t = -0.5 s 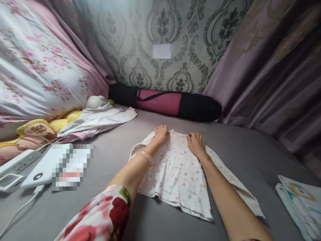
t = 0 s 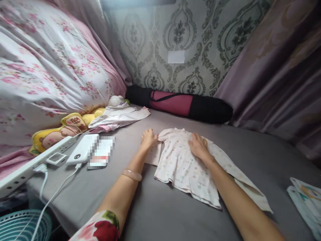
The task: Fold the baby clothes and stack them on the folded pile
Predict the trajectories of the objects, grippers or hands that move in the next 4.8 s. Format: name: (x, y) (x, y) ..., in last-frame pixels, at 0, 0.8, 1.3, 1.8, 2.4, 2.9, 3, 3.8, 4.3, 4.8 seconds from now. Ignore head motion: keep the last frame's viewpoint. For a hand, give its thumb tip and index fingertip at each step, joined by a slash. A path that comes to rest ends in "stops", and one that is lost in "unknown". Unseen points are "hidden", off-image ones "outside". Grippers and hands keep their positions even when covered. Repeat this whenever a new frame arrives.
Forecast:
left hand: (157, 134)/(153, 132) (158, 142)/(153, 142) (155, 142)/(153, 143) (155, 146)/(151, 145) (143, 135)/(147, 134) (136, 129)/(137, 129) (140, 129)/(139, 131) (135, 129)/(133, 129) (160, 131)/(161, 130) (151, 135)/(150, 131)
right hand: (191, 140)/(192, 134) (181, 145)/(184, 139) (172, 137)/(175, 131) (170, 136)/(174, 132) unknown

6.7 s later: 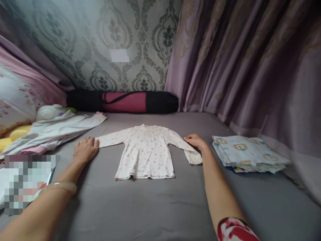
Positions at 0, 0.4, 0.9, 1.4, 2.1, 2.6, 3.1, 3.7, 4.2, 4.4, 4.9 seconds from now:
left hand: (98, 141)/(97, 142) (117, 136)/(116, 131) (159, 141)/(160, 136) (160, 141)/(160, 136) (167, 136)/(170, 133) (170, 136)/(170, 132) (172, 138)/(171, 133) (169, 139)/(171, 132) (171, 139)/(171, 133) (171, 139)/(171, 133) (171, 135)/(169, 131)
right hand: (183, 138)/(184, 141) (181, 139)/(179, 138) (179, 140)/(181, 144) (177, 157)/(178, 154) (199, 145)/(198, 141) (207, 144)/(202, 142) (206, 146)/(202, 143) (169, 137)/(169, 130) (175, 139)/(177, 134) (182, 141)/(184, 135) (197, 145)/(202, 141)

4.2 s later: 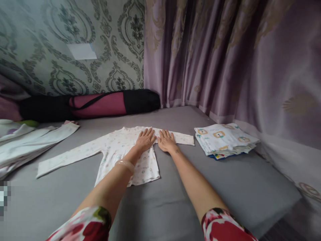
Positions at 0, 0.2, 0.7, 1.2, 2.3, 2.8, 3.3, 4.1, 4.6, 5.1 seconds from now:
left hand: (155, 137)/(154, 131) (155, 137)/(155, 131) (154, 134)/(152, 130) (99, 164)/(98, 166) (96, 178)/(92, 179) (91, 183)/(88, 186) (90, 184)/(85, 191) (89, 185)/(86, 191) (91, 170)/(86, 180) (104, 152)/(103, 153)
right hand: (158, 137)/(160, 131) (165, 138)/(168, 132) (181, 140)/(185, 134) (179, 140)/(182, 134) (155, 164)/(157, 166) (158, 165)/(157, 164) (123, 165)/(125, 153) (120, 147)/(123, 139) (102, 174)/(111, 157) (102, 174)/(111, 157)

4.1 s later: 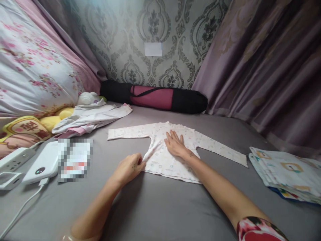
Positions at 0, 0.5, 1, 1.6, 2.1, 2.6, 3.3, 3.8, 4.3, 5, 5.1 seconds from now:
left hand: (144, 163)/(141, 167) (146, 151)/(141, 158) (153, 139)/(150, 139) (150, 136)/(149, 136) (162, 145)/(164, 145) (189, 151)/(193, 152) (196, 153)/(194, 146) (210, 172)/(200, 157) (208, 182)/(206, 173) (173, 163)/(165, 150) (175, 165)/(165, 150)
right hand: (166, 140)/(167, 133) (153, 157)/(158, 145) (153, 158)/(158, 145) (153, 155)/(153, 144) (145, 213)/(135, 197) (204, 149)/(200, 148) (211, 145)/(204, 143) (211, 145)/(204, 144) (208, 145)/(203, 143) (172, 149)/(171, 141) (172, 145)/(171, 137)

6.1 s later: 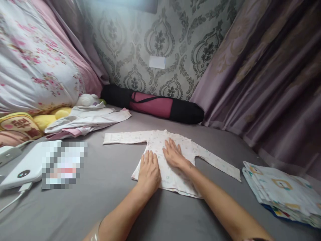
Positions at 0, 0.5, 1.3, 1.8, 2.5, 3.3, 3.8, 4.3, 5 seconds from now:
left hand: (157, 167)/(156, 155) (167, 172)/(155, 157) (153, 161)/(154, 155) (167, 173)/(158, 158) (172, 179)/(157, 158) (173, 181)/(177, 173) (191, 205)/(197, 205) (176, 178)/(182, 176) (174, 182)/(181, 175)
right hand: (164, 148)/(166, 141) (155, 141)/(156, 135) (154, 145)/(156, 139) (169, 164)/(168, 152) (177, 143)/(181, 137) (193, 204)/(182, 186) (228, 178)/(221, 177) unknown

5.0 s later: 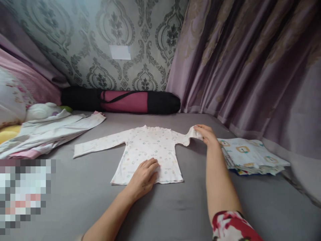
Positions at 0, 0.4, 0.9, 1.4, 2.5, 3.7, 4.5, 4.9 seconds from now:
left hand: (155, 174)/(161, 166) (161, 152)/(163, 151) (172, 140)/(173, 134) (174, 142)/(173, 131) (144, 134)/(145, 129) (135, 139)/(138, 135) (139, 155)/(139, 148) (139, 155)/(139, 148)
right hand: (193, 128)/(194, 126) (190, 122)/(192, 120) unknown

